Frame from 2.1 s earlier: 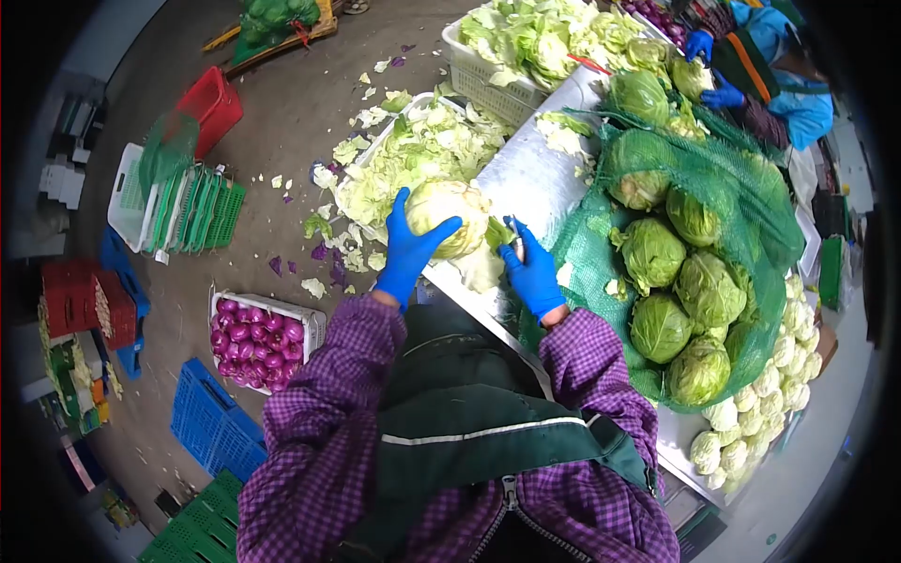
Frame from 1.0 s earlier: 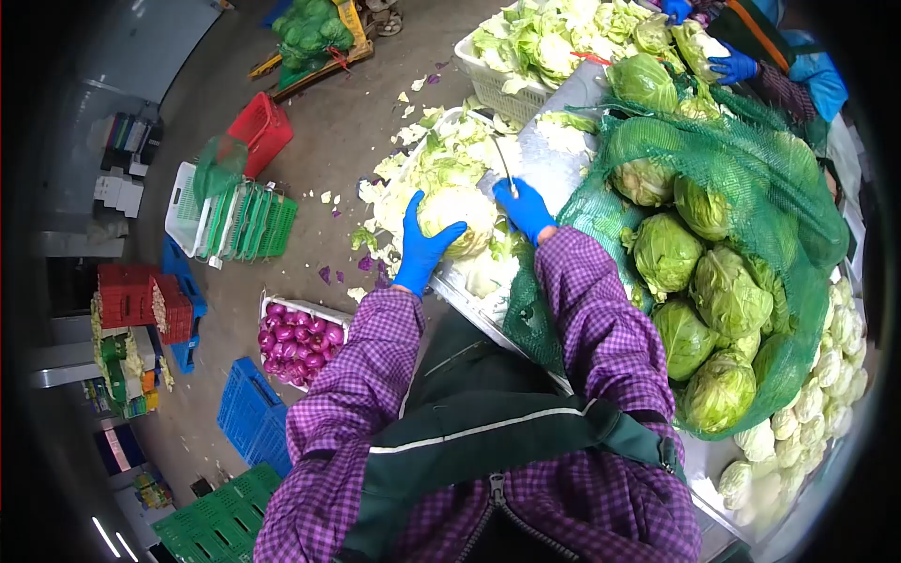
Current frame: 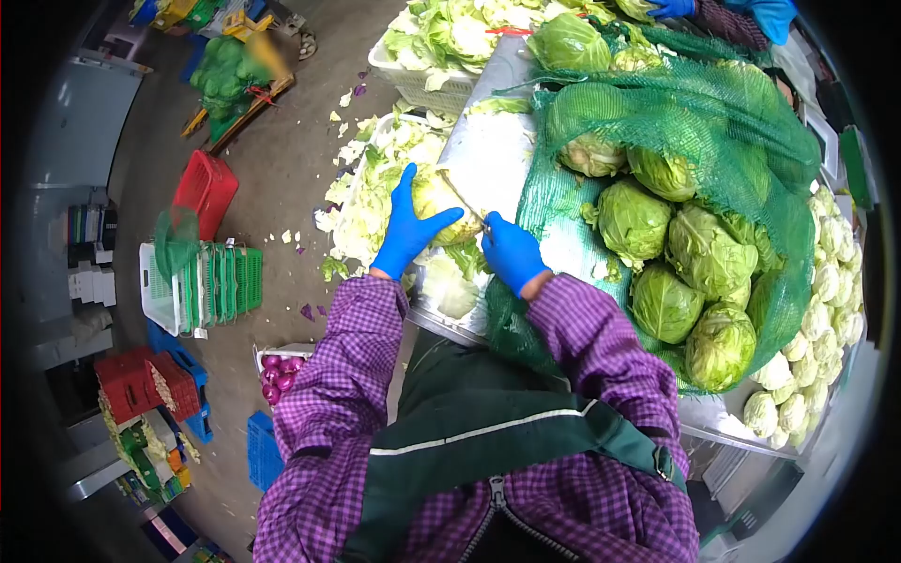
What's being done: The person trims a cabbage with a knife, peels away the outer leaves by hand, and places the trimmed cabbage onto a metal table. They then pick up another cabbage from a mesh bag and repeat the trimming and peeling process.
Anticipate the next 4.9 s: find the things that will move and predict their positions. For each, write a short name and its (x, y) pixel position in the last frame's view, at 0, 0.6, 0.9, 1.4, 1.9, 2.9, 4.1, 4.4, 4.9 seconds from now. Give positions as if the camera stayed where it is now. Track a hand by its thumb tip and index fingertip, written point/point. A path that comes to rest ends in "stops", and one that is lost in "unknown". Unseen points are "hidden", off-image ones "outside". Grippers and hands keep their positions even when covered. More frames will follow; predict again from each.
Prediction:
pale cabbage head: (448, 207) (446, 202) (438, 202) (416, 213) (430, 213) (445, 218) (444, 218) (441, 226) (445, 203)
curved knife with wooden handle: (469, 205) (482, 212) (489, 214) (444, 166) (465, 195) (488, 168) (486, 161) (512, 182) (501, 163)
left hand: (458, 214)/(410, 168) (449, 212)/(412, 167) (434, 216)/(409, 170) (408, 249)/(384, 201) (423, 215)/(406, 199) (432, 221)/(409, 185) (433, 223)/(418, 185) (432, 236)/(424, 185) (464, 224)/(406, 177)
right hand: (486, 233)/(490, 225) (488, 217)/(490, 211) (490, 219)/(492, 210) (448, 179)/(456, 194) (466, 219)/(466, 184) (492, 188)/(492, 179) (474, 194)/(484, 172) (489, 196)/(505, 164) (491, 194)/(503, 183)

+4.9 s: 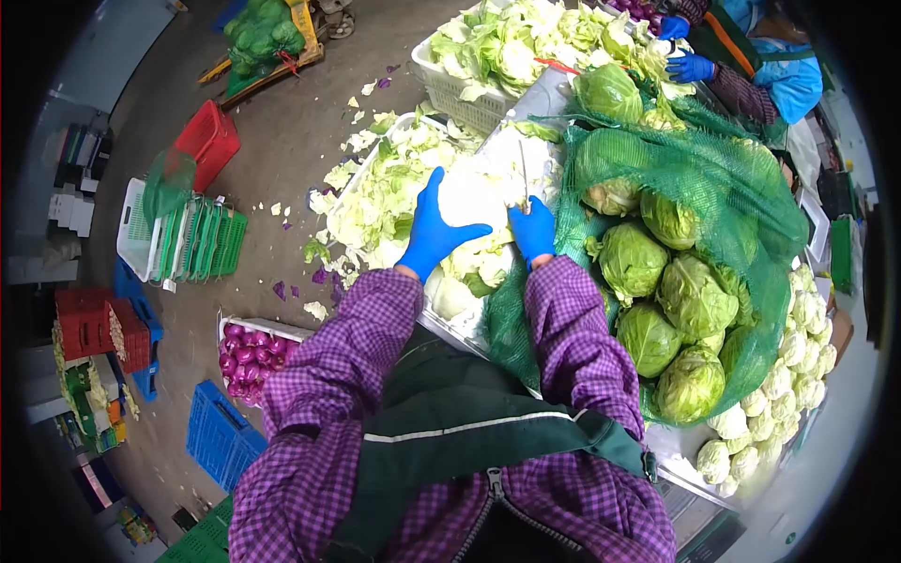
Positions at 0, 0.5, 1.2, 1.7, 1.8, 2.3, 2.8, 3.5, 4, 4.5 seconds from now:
pale cabbage head: (472, 205) (480, 204) (481, 216) (485, 219) (478, 228) (480, 234) (483, 239) (472, 236) (470, 231) (463, 227)
curved knife with wooden handle: (525, 183) (500, 186) (535, 208) (527, 165) (551, 182) (534, 170) (511, 183) (514, 170) (504, 212) (510, 203)
left hand: (486, 229)/(439, 172) (499, 232)/(464, 165) (487, 239)/(441, 183) (487, 247)/(457, 188) (476, 259)/(452, 195) (476, 268)/(459, 199) (479, 271)/(471, 205) (468, 271)/(447, 207) (469, 266)/(449, 200) (462, 257)/(441, 191)
right hand: (510, 209)/(521, 201) (506, 206)/(512, 175) (525, 229)/(537, 204) (527, 190)/(529, 181) (539, 200)/(541, 196) (516, 194)/(515, 198) (496, 195)/(504, 179) (491, 197)/(511, 189) (494, 217)/(506, 201) (491, 246)/(503, 224)

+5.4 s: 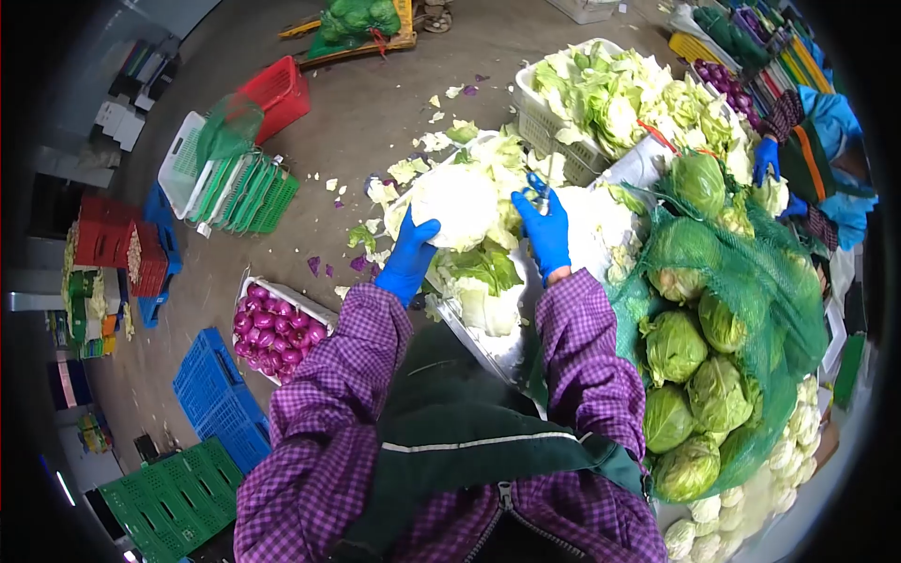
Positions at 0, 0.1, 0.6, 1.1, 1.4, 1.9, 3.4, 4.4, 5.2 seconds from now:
pale cabbage head: (453, 205) (454, 200) (464, 209) (461, 217) (469, 225) (464, 211) (455, 200) (454, 219) (442, 225)
curved knife with wooden handle: (546, 184) (511, 195) (542, 194) (518, 181) (545, 196) (517, 198) (514, 199) (577, 186) (588, 208)
left hand: (439, 225)/(436, 187) (450, 224)/(428, 176) (464, 239)/(437, 176) (460, 248)/(437, 181) (465, 256)/(443, 189) (455, 231)/(440, 191) (409, 189)/(448, 188) (407, 201)/(452, 193) (404, 240)/(422, 207)
right hand: (509, 204)/(527, 185) (477, 204)/(506, 169) (521, 191)/(523, 188) (495, 209)/(508, 193) (531, 199)/(532, 199) (493, 234)/(511, 205) (494, 231)/(506, 211) (547, 214)/(550, 220) (557, 242)/(551, 232)

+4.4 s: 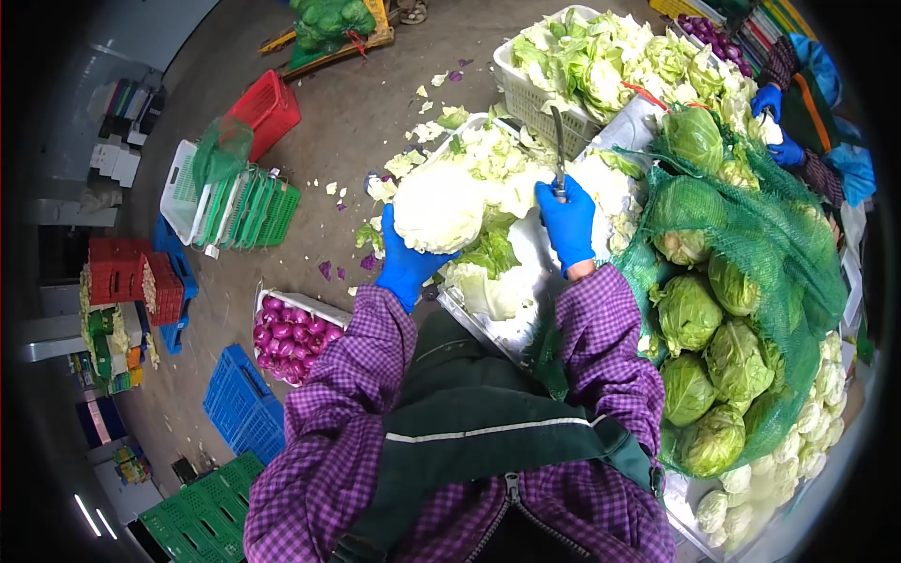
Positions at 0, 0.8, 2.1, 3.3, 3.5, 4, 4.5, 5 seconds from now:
pale cabbage head: (438, 208) (429, 216) (453, 199) (485, 222) (477, 228) (472, 225) stops
curved knife with wooden handle: (560, 158) (568, 179) (525, 182) (579, 144) (588, 140) (498, 193) (544, 184) (513, 218)
left hand: (387, 198)/(434, 183) (392, 236)/(408, 200) (390, 193)/(441, 179) (449, 201)/(478, 199) (435, 218)/(463, 190) (439, 219)/(459, 207) (428, 244)/(444, 210) (421, 220)/(456, 203)
right hand: (533, 190)/(538, 196) (538, 219)/(532, 209) (496, 225)/(506, 183) (581, 176)/(581, 151) (579, 168)/(595, 140) (507, 231)/(511, 195) (529, 224)/(535, 194) (522, 237)/(522, 212)

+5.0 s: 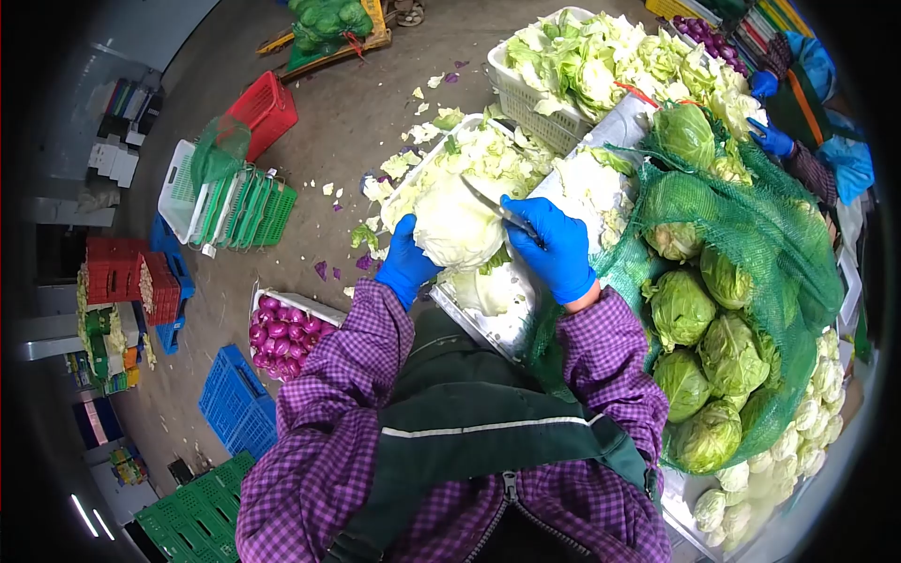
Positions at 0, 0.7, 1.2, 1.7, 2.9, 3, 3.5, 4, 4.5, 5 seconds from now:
pale cabbage head: (459, 224) (459, 225) (453, 223) (452, 236) (450, 211) (454, 212) (466, 220) (471, 231) stops
curved knife with wooden handle: (500, 210) (532, 194) (570, 192) (534, 197) (492, 249) (499, 236) (509, 212) (565, 216) (555, 208) (568, 211)
left hand: (411, 214)/(447, 198) (414, 232)/(442, 204) (403, 219)/(440, 197) (395, 206)/(449, 202) (404, 187)/(437, 182) (409, 190)/(440, 183) (431, 201)/(450, 191) (438, 229)/(459, 187) (456, 264)/(463, 183) (458, 250)/(456, 182)
right hand: (510, 229)/(509, 204) (505, 244)/(511, 214) (537, 235)/(536, 220) (507, 241)/(510, 203) (503, 275)/(510, 243) (510, 263)/(518, 235) (501, 242)/(518, 200) (540, 217)/(543, 205) (522, 238)/(522, 229) (538, 229)/(540, 220)

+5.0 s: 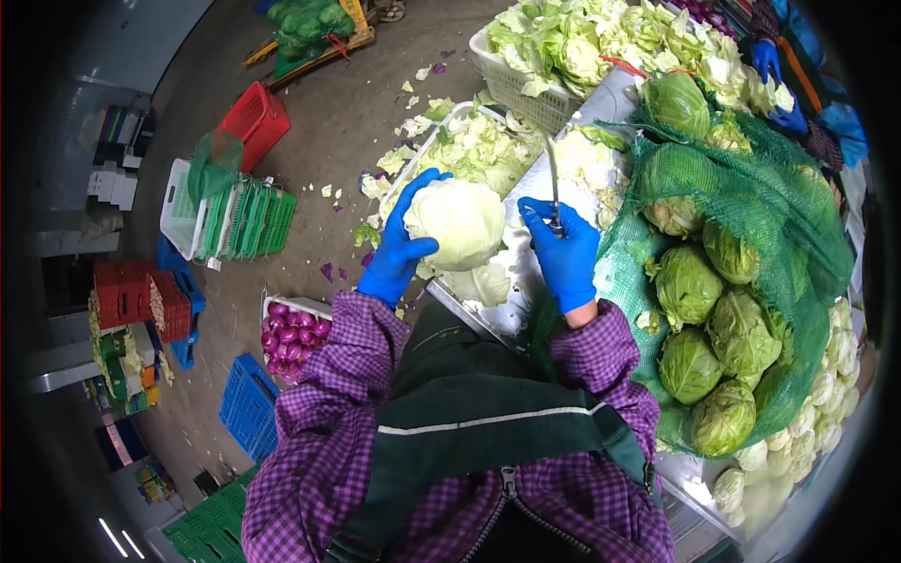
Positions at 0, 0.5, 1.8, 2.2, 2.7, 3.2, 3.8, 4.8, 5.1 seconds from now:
pale cabbage head: (456, 224) (452, 220) (450, 229) (479, 240) (544, 297) (595, 395) (663, 436) (784, 516) (805, 460)
curved knife with wooden handle: (555, 194) (477, 214) (567, 196) (532, 229) (640, 283) (615, 370) (676, 443) (759, 529) (784, 487)
left hand: (440, 245)/(437, 175) (444, 224)/(433, 178) (416, 214)/(434, 190) (438, 211)/(464, 191) (521, 319)/(524, 247) (574, 436)/(609, 328) (620, 483)/(662, 405) (732, 488)/(735, 472) (726, 462)/(726, 447)
right hand: (525, 215)/(527, 206) (485, 243)/(491, 213) (547, 212)/(552, 202) (534, 225)/(516, 214) (605, 303)/(599, 281) (621, 387)/(641, 358) (675, 455)/(675, 413) (773, 532)/(772, 522) (799, 480)/(799, 471)

